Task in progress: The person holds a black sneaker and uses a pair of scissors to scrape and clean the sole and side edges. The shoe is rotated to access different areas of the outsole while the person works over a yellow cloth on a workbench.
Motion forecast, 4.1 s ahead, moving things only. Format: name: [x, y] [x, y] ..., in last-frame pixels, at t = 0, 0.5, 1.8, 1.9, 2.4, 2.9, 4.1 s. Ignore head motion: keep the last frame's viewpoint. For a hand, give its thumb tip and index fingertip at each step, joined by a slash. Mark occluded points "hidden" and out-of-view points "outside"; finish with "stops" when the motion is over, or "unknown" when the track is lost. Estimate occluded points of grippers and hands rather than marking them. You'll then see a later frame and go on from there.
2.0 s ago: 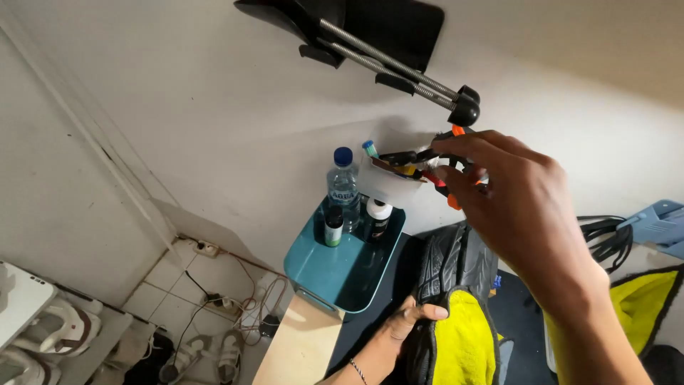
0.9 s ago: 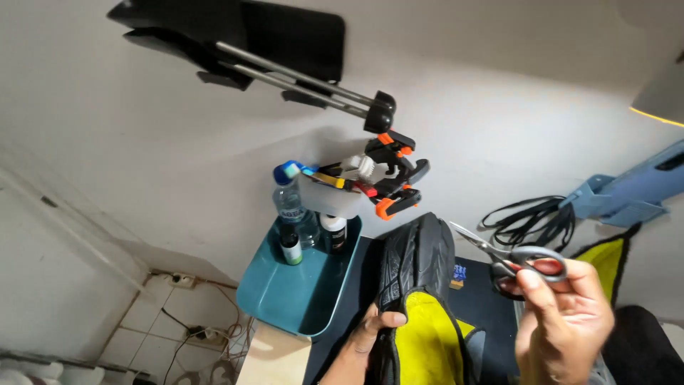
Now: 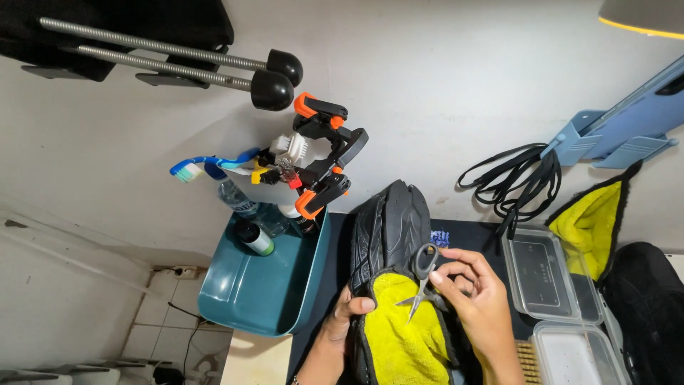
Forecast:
black-handled scissors: [425, 283] [424, 294] [433, 310] [434, 312] [456, 311] [458, 318] [460, 348]
yellow and grey cloth: [409, 332] [405, 336] [404, 346] [404, 349] [408, 348] [410, 349] [426, 354]
left hand: [370, 300]/[385, 265] [373, 304]/[390, 265] [378, 306]/[381, 264] stops
right hand: [433, 277]/[441, 255] [406, 319]/[426, 292] [425, 324]/[432, 326] [428, 326]/[432, 325] [467, 310]/[445, 309] [453, 315]/[445, 317] [452, 350]/[453, 347]

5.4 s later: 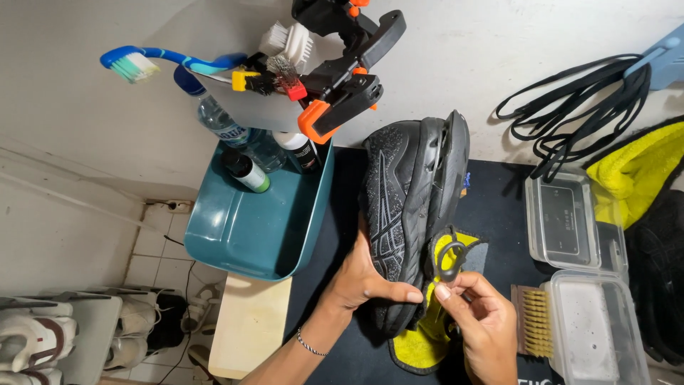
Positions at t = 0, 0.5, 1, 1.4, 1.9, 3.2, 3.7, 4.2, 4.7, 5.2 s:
black sneaker: [411, 219] [409, 220] [410, 219] [410, 219] [407, 216] [401, 212] [393, 207] [392, 205] [393, 208] [396, 209]
black-handled scissors: [446, 287] [443, 286] [437, 291] [445, 288] [441, 289] [440, 287] [436, 294] stops
left hand: [419, 293]/[386, 193] [418, 293]/[389, 198] [417, 290]/[392, 198] [414, 287]/[392, 198] [410, 283]/[391, 197] [415, 275]/[407, 207] [414, 273]/[391, 199] [420, 274]/[411, 215] [417, 263]/[402, 208] [413, 264]/[396, 206]
right hand: [440, 289]/[444, 293] [437, 290]/[445, 297] [431, 292]/[444, 300] [436, 286]/[433, 285] [431, 288]/[439, 296] [431, 284]/[431, 292] [426, 296]/[439, 309] [431, 293]/[450, 307] [428, 292]/[443, 305] [425, 294]/[442, 309]

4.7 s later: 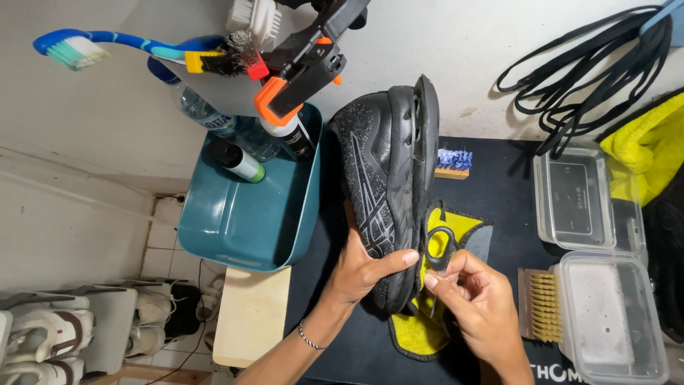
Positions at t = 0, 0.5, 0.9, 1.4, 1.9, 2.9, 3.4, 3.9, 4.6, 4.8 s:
black sneaker: [389, 192] [393, 194] [394, 199] [399, 201] [397, 202] [410, 206] [409, 207] [413, 206] [418, 207] [421, 213]
black-handled scissors: [438, 278] [437, 283] [457, 278] [453, 293] [433, 297] [441, 293] [444, 296] [447, 294] [448, 288] [454, 297]
yellow and grey cloth: [432, 289] [433, 292] [436, 288] [437, 282] [442, 276] [438, 287] [437, 290] stops
left hand: [415, 250]/[399, 193] [411, 251]/[393, 191] [391, 251]/[394, 211] [381, 252]/[392, 215] [391, 252]/[397, 217] [409, 263]/[398, 197] [419, 268]/[412, 202] [418, 262]/[406, 196] [422, 266]/[399, 190] [426, 271]/[395, 195]
right hand: [430, 278]/[446, 291] [426, 281]/[444, 296] [444, 269]/[444, 264] [440, 291]/[447, 296] [419, 290]/[427, 299] [425, 290]/[438, 302] [428, 291]/[441, 304] [432, 288]/[448, 298] [436, 286]/[449, 301] [438, 294]/[454, 307]

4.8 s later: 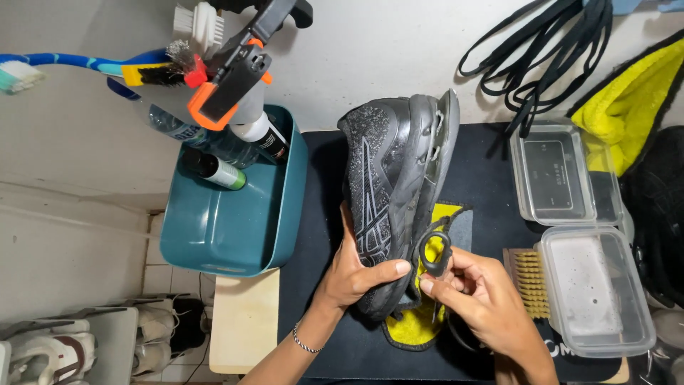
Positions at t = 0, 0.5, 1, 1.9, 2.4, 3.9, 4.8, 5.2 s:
black sneaker: [395, 203] [392, 201] [376, 198] [390, 204] [392, 205] [384, 193] [387, 201] [382, 199]
black-handled scissors: [437, 283] [436, 279] [443, 275] [466, 299] [471, 304] [431, 290] stops
left hand: [404, 260]/[370, 188] [406, 261]/[369, 189] [376, 249]/[376, 207] [356, 252]/[378, 223] [355, 255]/[378, 223] [389, 248]/[358, 180] [394, 248]/[365, 184] [373, 239]/[372, 201]
right hand: [421, 282]/[438, 293] [421, 280]/[455, 298] [425, 273]/[437, 275] [448, 306]/[448, 304] [443, 314]/[449, 312] [403, 288]/[403, 292] [404, 291]/[406, 298] [410, 294]/[413, 296]

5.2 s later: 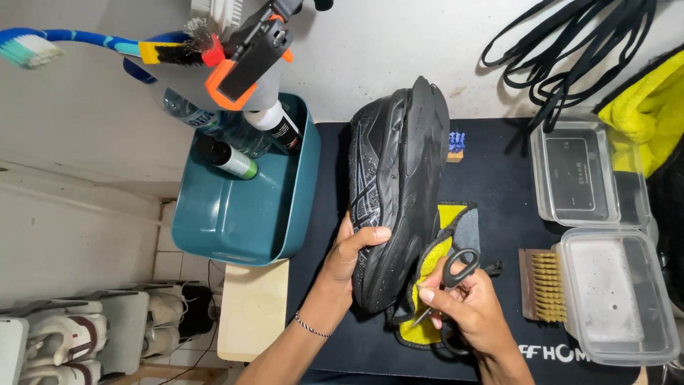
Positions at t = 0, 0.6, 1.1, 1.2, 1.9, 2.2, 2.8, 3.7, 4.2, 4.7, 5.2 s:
black sneaker: [397, 192] [390, 186] [383, 186] [386, 187] [387, 189] [389, 191] [397, 191] [389, 189] stops
black-handled scissors: [447, 289] [433, 287] [437, 288] [436, 290] [443, 289] [446, 294] [456, 300] [428, 299] [430, 294] [436, 298] [438, 307]
left hand: [386, 233]/[386, 194] [388, 229]/[379, 187] [393, 228]/[366, 175] [397, 231]/[366, 174] [404, 233]/[356, 178] [405, 234]/[348, 188] [381, 228]/[386, 211] [382, 226]/[379, 193] [383, 225]/[379, 188] [397, 232]/[363, 174] [399, 233]/[357, 176]
right hand: [423, 290]/[425, 293] [401, 286]/[402, 289] [406, 290]/[407, 293] [406, 294]/[405, 294] [416, 293]/[420, 298] [418, 296]/[421, 300] [426, 303]/[432, 304] [392, 296]/[395, 298] [398, 293]/[402, 296] [407, 305]/[413, 313] [411, 304]/[419, 318]

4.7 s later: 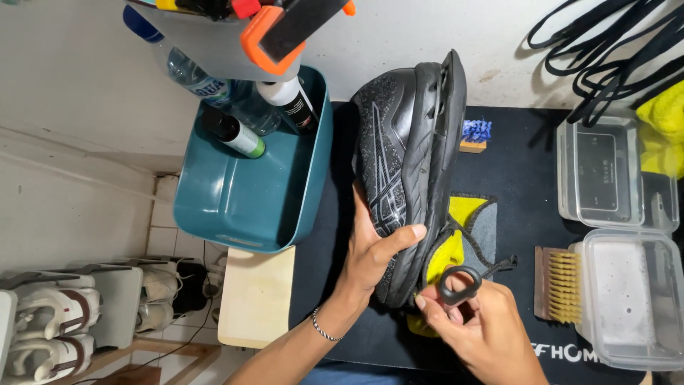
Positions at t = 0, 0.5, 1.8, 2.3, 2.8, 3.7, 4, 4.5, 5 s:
black-handled scissors: [451, 295] [453, 304] [473, 314] [442, 306] [439, 307] [444, 311] [438, 308] [453, 304] [441, 307]
yellow and grey cloth: [451, 259] [452, 259] [441, 269] [439, 264] [439, 263] [450, 261] [451, 263] [449, 265] [444, 263]
left hand: [419, 227]/[382, 161] [421, 227]/[375, 163] [389, 212]/[401, 215] [396, 212]/[404, 201] [401, 216]/[398, 184] [414, 220]/[392, 165] [417, 226]/[392, 170] [398, 214]/[395, 187] [396, 212]/[396, 182]
right hand: [420, 300]/[425, 309] [426, 301]/[433, 314] [430, 307]/[433, 308] [403, 301]/[409, 303] [404, 303]/[413, 311] [412, 304]/[416, 308] [412, 310]/[424, 316] [425, 300]/[426, 304] [413, 304]/[408, 301]

